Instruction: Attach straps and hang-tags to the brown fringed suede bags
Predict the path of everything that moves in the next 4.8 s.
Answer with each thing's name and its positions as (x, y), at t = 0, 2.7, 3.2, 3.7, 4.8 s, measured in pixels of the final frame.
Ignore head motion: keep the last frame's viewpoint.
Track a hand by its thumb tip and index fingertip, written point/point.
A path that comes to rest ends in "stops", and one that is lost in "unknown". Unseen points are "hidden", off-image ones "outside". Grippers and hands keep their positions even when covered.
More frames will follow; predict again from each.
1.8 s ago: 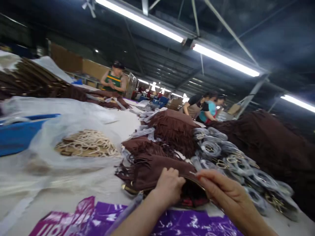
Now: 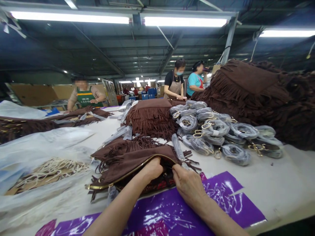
brown fringed suede bag: (138, 169) (149, 160) hidden hidden (151, 168)
coiled plastic-wrapped strap with gold clasps: (215, 128) (215, 128) (216, 127) (166, 135) (130, 166)
right hand: (176, 171)/(174, 174) (156, 182)/(156, 186) unknown

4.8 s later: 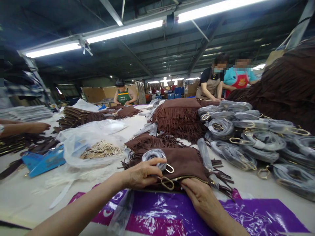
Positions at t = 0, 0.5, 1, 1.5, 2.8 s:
coiled plastic-wrapped strap with gold clasps: (154, 159) (154, 161) (152, 162) (150, 164) (155, 173)
left hand: (156, 179)/(164, 182) (156, 175)/(153, 182) (151, 182)/(160, 184) (161, 167)/(165, 168) (171, 183)/(176, 180)
right hand: (184, 184)/(179, 190) (183, 184)/(180, 190) (183, 185)/(179, 190) (182, 184)/(179, 189) (179, 186)/(181, 197)

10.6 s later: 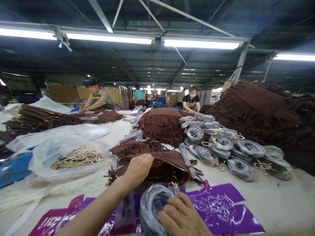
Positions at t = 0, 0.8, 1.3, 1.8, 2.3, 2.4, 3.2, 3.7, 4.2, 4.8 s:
brown fringed suede bag: (155, 167) (149, 168) (148, 169) (155, 165) (155, 162) (155, 164) (155, 166) (152, 168) (159, 169) (152, 167)
coiled plastic-wrapped strap with gold clasps: (157, 208) (178, 177) (188, 174) (161, 180) hidden hidden hidden hidden hidden hidden
left hand: (151, 158)/(150, 164) (154, 179)/(153, 172) (153, 177)/(156, 178) (153, 159)/(155, 161) (151, 163)/(154, 165) (151, 160)/(152, 163) (152, 180)/(158, 171) (177, 194)/(181, 189) (115, 196)/(124, 179) (118, 187)/(127, 181)
right hand: (170, 216)/(162, 217) (183, 189)/(180, 184) (192, 185)/(189, 178) (169, 187)/(163, 187) unknown

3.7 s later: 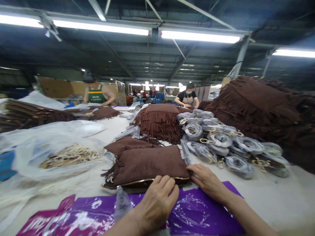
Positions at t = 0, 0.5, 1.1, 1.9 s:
brown fringed suede bag: (149, 166) (156, 166) (149, 165) (160, 165)
left hand: (174, 193)/(178, 188) (110, 194)/(119, 177) (112, 186)/(122, 179) (111, 199)/(119, 183)
right hand: (195, 176)/(187, 171) (137, 200)/(138, 196) (125, 199)/(126, 186) unknown

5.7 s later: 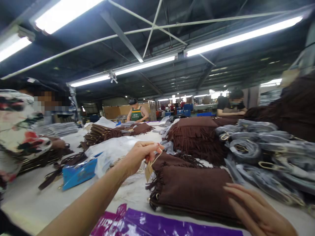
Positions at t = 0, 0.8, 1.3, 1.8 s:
brown hang-tag with cream string: (149, 169) (229, 199) outside hidden
left hand: (160, 146)/(162, 152) (238, 197)/(247, 210) outside (264, 219)/(264, 221)
right hand: (229, 204)/(222, 190) outside outside outside

